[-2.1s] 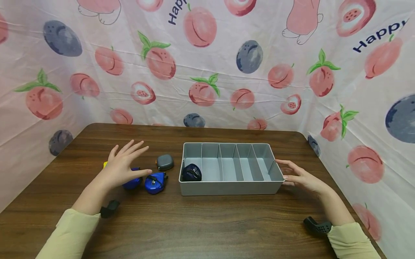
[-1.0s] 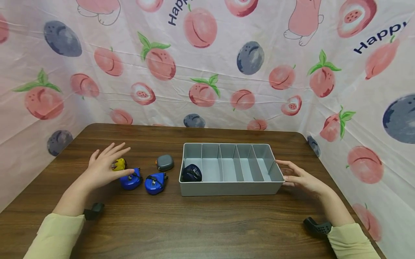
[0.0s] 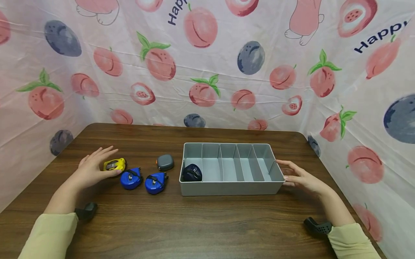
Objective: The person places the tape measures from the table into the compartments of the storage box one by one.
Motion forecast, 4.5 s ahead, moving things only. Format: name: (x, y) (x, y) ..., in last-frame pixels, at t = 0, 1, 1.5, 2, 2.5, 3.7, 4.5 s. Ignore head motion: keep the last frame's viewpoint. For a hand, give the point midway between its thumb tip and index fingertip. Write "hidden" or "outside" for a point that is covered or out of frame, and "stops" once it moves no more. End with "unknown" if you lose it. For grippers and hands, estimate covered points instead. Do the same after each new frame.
yellow tape measure: (115, 165) (115, 165) (112, 169) (111, 169) (109, 165) (110, 158) (117, 155)

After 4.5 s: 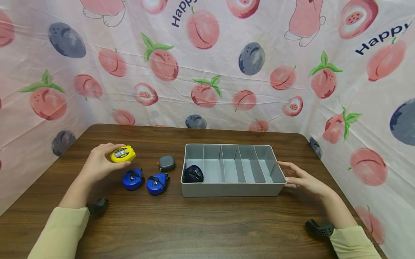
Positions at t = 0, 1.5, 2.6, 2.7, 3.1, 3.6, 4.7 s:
yellow tape measure: (123, 154) (144, 152) (162, 154) (164, 154) (172, 154) (182, 155) (202, 162)
left hand: (122, 155) (142, 152) (160, 154) (162, 154) (170, 155) (181, 156) (200, 163)

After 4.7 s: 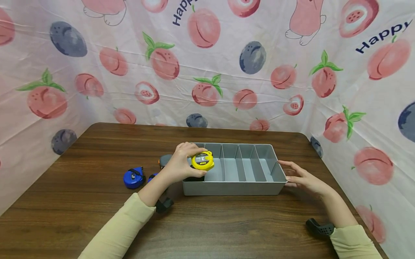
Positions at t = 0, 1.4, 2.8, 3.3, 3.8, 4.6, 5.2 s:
yellow tape measure: (202, 161) (214, 170) (215, 178) stops
left hand: (200, 162) (208, 170) (210, 174) (209, 173) (210, 170) (205, 168) (194, 166)

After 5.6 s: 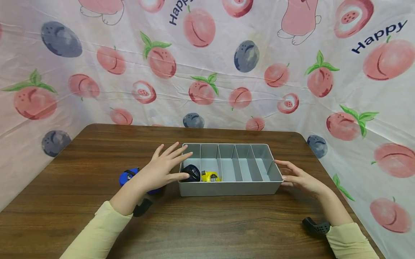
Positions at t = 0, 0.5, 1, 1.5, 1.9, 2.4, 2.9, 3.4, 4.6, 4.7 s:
left hand: (184, 164) (173, 163) (165, 161) (154, 163) (145, 165) (138, 165) (131, 167) (126, 170) (126, 176) (126, 176)

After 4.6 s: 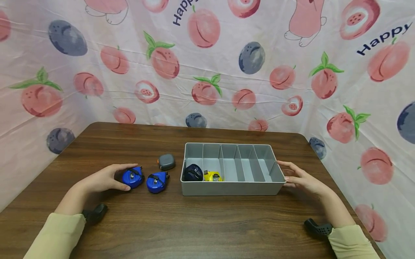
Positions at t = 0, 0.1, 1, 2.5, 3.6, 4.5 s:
blue tape measure with black strap: (133, 177) (133, 177) (134, 175) (136, 163) (149, 157) (160, 154)
left hand: (128, 176) (128, 176) (129, 174) (134, 163) (145, 157) (155, 155)

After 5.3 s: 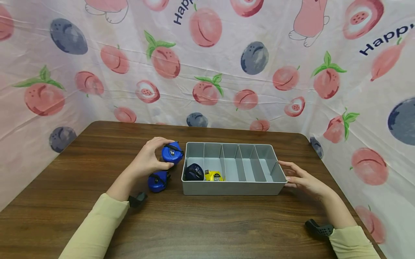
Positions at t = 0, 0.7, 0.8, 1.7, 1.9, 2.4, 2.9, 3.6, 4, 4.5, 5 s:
blue tape measure with black strap: (172, 153) (181, 154) (182, 154) (194, 154) (197, 154) (204, 157) (213, 158) (223, 162) (228, 164) (233, 166) (235, 168)
left hand: (168, 153) (176, 154) (177, 154) (189, 154) (192, 154) (199, 156) (207, 157) (218, 162) (222, 163) (227, 167) (229, 168)

